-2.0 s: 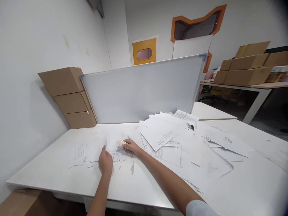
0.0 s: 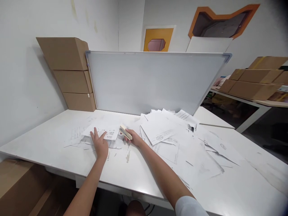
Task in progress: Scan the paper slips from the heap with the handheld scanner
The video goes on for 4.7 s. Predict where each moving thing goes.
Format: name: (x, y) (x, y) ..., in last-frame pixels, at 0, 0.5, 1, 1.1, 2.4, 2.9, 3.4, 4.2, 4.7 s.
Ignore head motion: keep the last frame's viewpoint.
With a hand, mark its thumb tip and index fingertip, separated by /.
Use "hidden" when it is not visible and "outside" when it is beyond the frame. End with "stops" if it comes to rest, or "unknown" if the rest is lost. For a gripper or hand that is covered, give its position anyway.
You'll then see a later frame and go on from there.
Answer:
cream handheld stapler-like device: (126, 133) (125, 134) (126, 133) (125, 133) (129, 127) (185, 123) (181, 155) (141, 161) (136, 161)
paper sheet with bold text blocks: (102, 131) (108, 128) (110, 127) (109, 127) (112, 124) (171, 113) (183, 134) stops
left hand: (102, 140)/(107, 133) (106, 141)/(113, 134) (106, 141)/(114, 133) (106, 140)/(114, 133) (108, 134)/(104, 123) (113, 133)/(106, 121) unknown
right hand: (126, 129)/(121, 135) (124, 130)/(125, 138) (124, 131)/(125, 137) (124, 131)/(126, 136) (129, 123)/(130, 126) (182, 119)/(178, 121) (184, 144)/(178, 145) (140, 158)/(141, 161) (134, 163)/(136, 164)

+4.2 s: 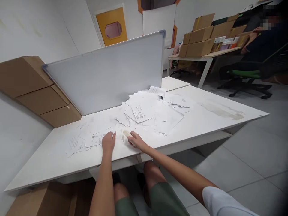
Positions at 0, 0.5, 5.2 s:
right hand: (127, 136)/(130, 138) (126, 141)/(128, 141) unknown

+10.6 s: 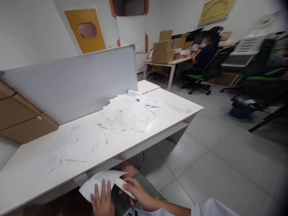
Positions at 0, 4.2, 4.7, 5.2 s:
cream handheld stapler-like device: (125, 188) (124, 135) (125, 119) (135, 120)
paper sheet with printed table: hidden (117, 127) (116, 119) (127, 120)
right hand: (123, 187)/(121, 187) (123, 133)/(122, 137) (123, 114)/(124, 118) (134, 120)/(138, 120)

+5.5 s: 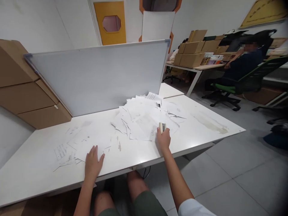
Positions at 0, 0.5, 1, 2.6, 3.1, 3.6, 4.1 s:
cream handheld stapler-like device: (162, 128) (152, 161) (148, 182) (145, 193) (143, 187) (143, 191) (139, 195)
printed paper sheet with oval stamp: (91, 148) (109, 152) hidden hidden (124, 164) (121, 169) (125, 176)
left hand: (103, 154)/(98, 147) (99, 161)/(99, 157) unknown
right hand: (160, 128)/(163, 130) (151, 157)/(150, 160) (145, 176)/(140, 179) (146, 194)/(137, 189) (141, 191)/(136, 186) (139, 189)/(135, 189) (135, 194)/(134, 194)

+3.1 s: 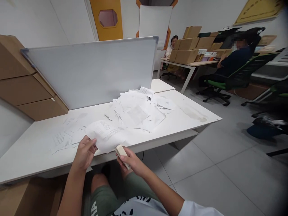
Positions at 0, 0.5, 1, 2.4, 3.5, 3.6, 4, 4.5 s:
cream handheld stapler-like device: (123, 156) (123, 159) (120, 162) (147, 159) (112, 129) (113, 129) (111, 132) (111, 137)
printed paper sheet with oval stamp: (106, 136) (104, 140) (107, 145) (130, 112) stops
plain white paper sheet: hidden hidden hidden hidden (96, 137) (97, 138) (107, 145) (104, 148)
left hand: (97, 138)/(97, 134) (100, 140)/(97, 139) (104, 144)/(105, 138) (121, 114)/(121, 112) (100, 137)/(98, 134) (99, 137)/(99, 135) (109, 146)/(109, 142) (110, 151)/(105, 143)
right hand: (120, 157)/(118, 157) (119, 156)/(117, 159) (116, 161)/(117, 163) (144, 157)/(146, 161) (109, 132)/(111, 127) (109, 132)/(111, 128) (110, 137)/(111, 133) (110, 143)/(112, 139)

